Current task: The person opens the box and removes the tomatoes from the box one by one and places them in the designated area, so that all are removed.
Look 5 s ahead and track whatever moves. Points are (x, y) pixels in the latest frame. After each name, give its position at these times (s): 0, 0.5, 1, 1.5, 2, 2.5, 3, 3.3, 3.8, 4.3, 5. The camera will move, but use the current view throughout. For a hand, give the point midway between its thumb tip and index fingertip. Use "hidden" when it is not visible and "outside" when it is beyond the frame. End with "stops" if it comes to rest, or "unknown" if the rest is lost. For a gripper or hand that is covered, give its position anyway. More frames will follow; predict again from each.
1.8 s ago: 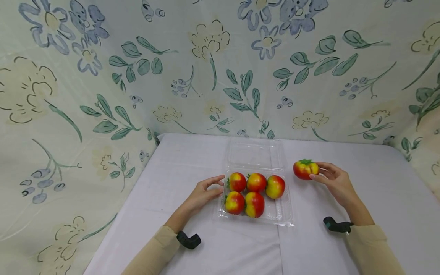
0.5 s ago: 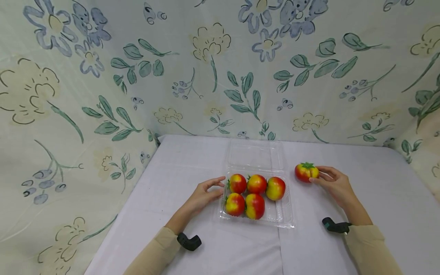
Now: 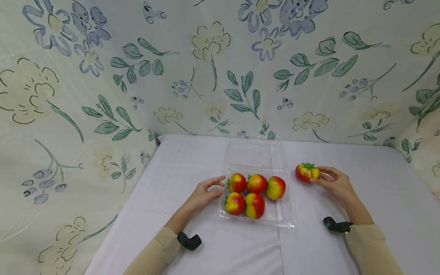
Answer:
right hand: (316, 173) (318, 175) (318, 176) (319, 176) (319, 177) (319, 178) (322, 175) (322, 172) (317, 172) (304, 177) (290, 185)

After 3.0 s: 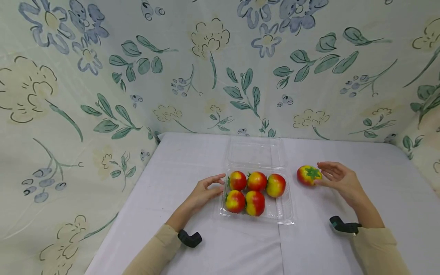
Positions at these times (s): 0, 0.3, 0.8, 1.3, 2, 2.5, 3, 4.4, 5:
right hand: (322, 173) (322, 170) (317, 169) (304, 174) (290, 182) (279, 188) (269, 194) (261, 200) (259, 203)

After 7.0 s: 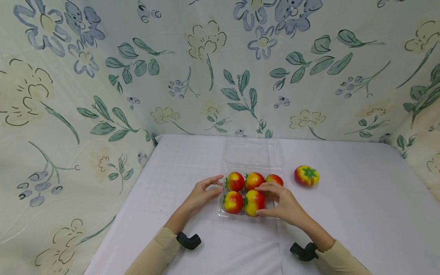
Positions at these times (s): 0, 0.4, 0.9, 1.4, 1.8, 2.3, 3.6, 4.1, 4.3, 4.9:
red and yellow tomato: (254, 202) (255, 202) (259, 201) (264, 197) (267, 195) (274, 193) (299, 189) (308, 187) (312, 187) (318, 187)
right hand: (259, 202) (261, 200) (266, 199) (272, 195) (276, 193) (284, 191) (310, 187) (320, 186) (323, 186) (329, 186)

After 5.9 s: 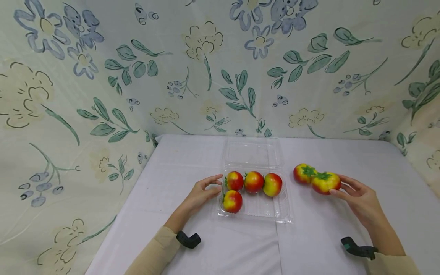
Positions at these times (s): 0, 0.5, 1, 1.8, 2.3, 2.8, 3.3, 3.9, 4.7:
red and yellow tomato: (326, 183) (331, 180) (334, 177) stops
right hand: (338, 182) (343, 179) stops

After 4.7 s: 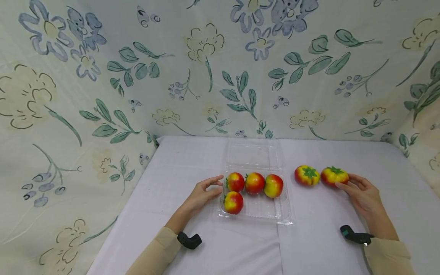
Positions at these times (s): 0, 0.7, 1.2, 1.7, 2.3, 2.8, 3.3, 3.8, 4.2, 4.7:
right hand: (346, 178) (348, 181) (349, 183) (350, 183) (353, 176) (343, 172) (326, 174) (312, 176) (298, 180) (287, 185)

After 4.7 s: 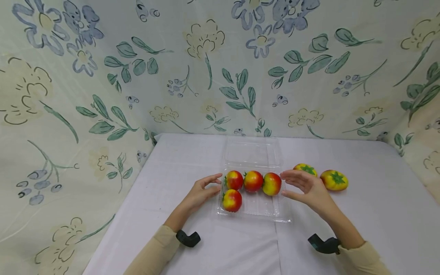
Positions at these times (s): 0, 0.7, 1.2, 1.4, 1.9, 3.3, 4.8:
right hand: (286, 183) (270, 191) (257, 196) (253, 197) (242, 199) (235, 201) (239, 199)

